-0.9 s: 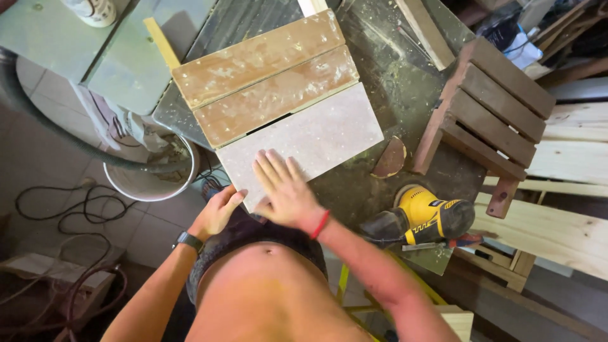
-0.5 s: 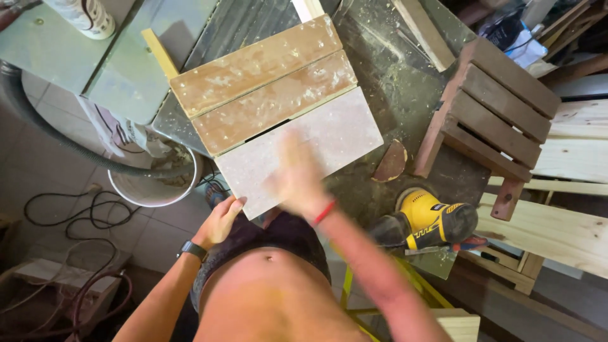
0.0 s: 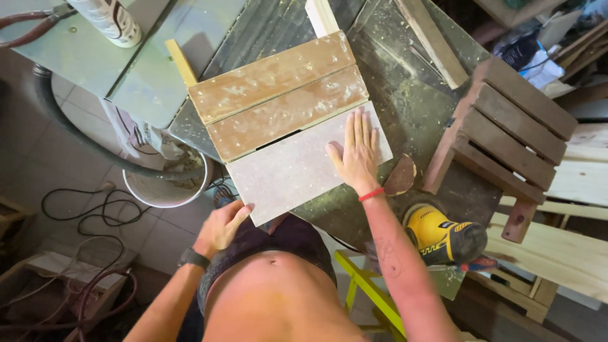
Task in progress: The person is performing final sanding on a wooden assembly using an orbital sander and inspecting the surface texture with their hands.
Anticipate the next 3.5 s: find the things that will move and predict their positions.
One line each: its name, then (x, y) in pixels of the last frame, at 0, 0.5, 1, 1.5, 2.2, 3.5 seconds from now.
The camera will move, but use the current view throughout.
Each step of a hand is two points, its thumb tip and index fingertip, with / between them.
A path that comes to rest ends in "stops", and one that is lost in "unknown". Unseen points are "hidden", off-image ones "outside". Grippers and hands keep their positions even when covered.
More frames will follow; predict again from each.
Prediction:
wooden assembly with brown and pale slats: (288, 125) (288, 125) (288, 125) (288, 125) (288, 125) (300, 121)
left hand: (249, 205)/(250, 209) (364, 174)/(395, 112) (429, 197)/(487, 157) (491, 194)/(524, 165) (250, 165)/(222, 136) (254, 202)/(235, 174)
right hand: (329, 147)/(350, 116) (331, 168)/(351, 142) (343, 212)/(354, 196) (329, 216)/(340, 221) (380, 168)/(399, 153) (396, 143)/(395, 143)

